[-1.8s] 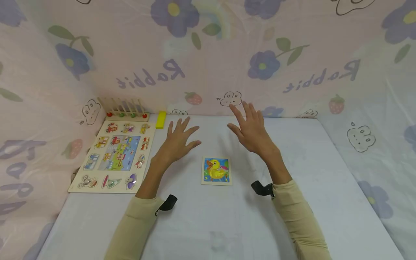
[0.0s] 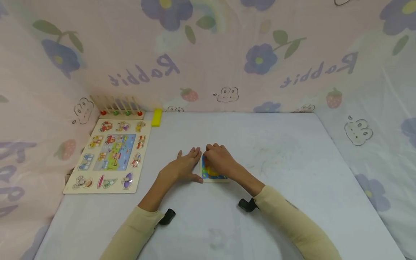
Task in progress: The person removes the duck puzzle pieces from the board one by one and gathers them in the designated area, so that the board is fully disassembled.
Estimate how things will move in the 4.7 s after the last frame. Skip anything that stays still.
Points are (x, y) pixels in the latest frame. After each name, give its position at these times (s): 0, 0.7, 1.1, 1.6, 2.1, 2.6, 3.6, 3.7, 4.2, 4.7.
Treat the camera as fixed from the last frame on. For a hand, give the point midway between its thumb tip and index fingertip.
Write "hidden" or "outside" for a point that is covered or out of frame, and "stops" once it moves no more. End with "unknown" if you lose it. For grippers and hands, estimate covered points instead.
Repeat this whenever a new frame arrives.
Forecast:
blue puzzle piece with orange beak: (205, 159) (206, 157) (205, 156) (213, 147) (236, 140) (235, 150) (235, 149) (235, 149) (233, 148) hidden
right hand: (205, 162) (206, 160) (205, 159) (213, 147) (236, 138) (237, 147) (235, 152) (235, 151) (232, 149) (218, 156)

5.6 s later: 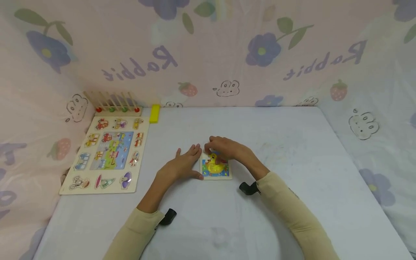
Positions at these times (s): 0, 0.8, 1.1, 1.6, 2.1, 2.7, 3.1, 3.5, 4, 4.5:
duck head puzzle piece: (214, 157) (214, 157) (214, 157) (214, 157) (213, 156) (213, 156) (212, 157) (221, 148) (247, 144) (247, 148)
right hand: (214, 160) (215, 161) (214, 161) (214, 161) (212, 160) (213, 161) (212, 158) (220, 147) (247, 141) (247, 145)

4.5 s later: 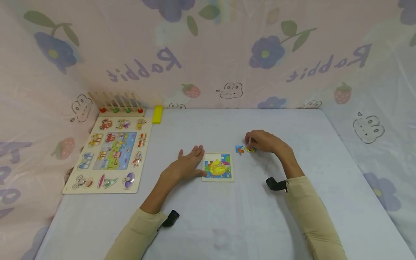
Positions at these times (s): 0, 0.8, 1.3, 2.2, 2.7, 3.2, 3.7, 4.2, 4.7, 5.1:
right hand: (249, 147) (251, 150) (249, 148) (229, 157) (226, 160) (227, 159) stops

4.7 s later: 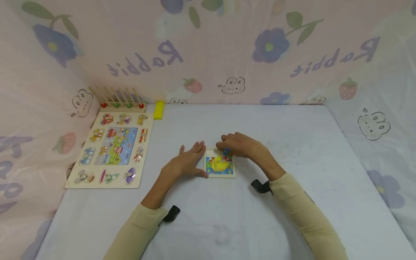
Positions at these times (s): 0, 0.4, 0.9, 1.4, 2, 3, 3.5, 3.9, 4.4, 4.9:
blue and green corner puzzle piece: (227, 152) (227, 149) (251, 137) (265, 145) stops
right hand: (228, 155) (230, 153) (250, 137) (265, 140) (266, 146) (258, 140) (238, 151) (222, 160) (216, 164) (214, 165)

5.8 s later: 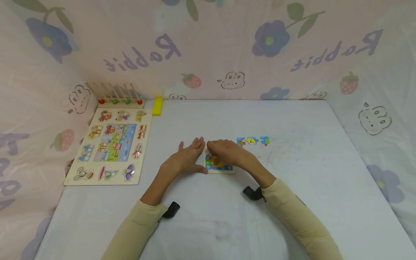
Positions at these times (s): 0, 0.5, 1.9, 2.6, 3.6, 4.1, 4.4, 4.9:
blue and yellow edge puzzle piece: (210, 158) (210, 158) (215, 151) (243, 151) (242, 150) (242, 150) (240, 150) hidden
right hand: (214, 161) (213, 158) (216, 147) (247, 150) (246, 152) (245, 152) (241, 151) (222, 157)

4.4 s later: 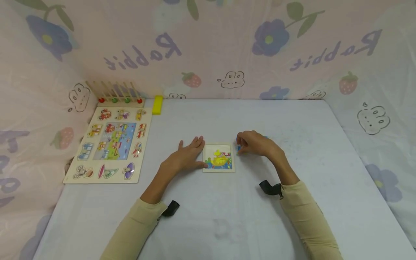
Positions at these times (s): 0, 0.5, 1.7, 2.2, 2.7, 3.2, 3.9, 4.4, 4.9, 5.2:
yellow duck body puzzle piece: (218, 157) (218, 157) (218, 156) (220, 155) (222, 147) (250, 146) stops
right hand: (241, 150) (221, 156) (221, 158) (222, 155) (224, 147) (254, 140) (256, 147) stops

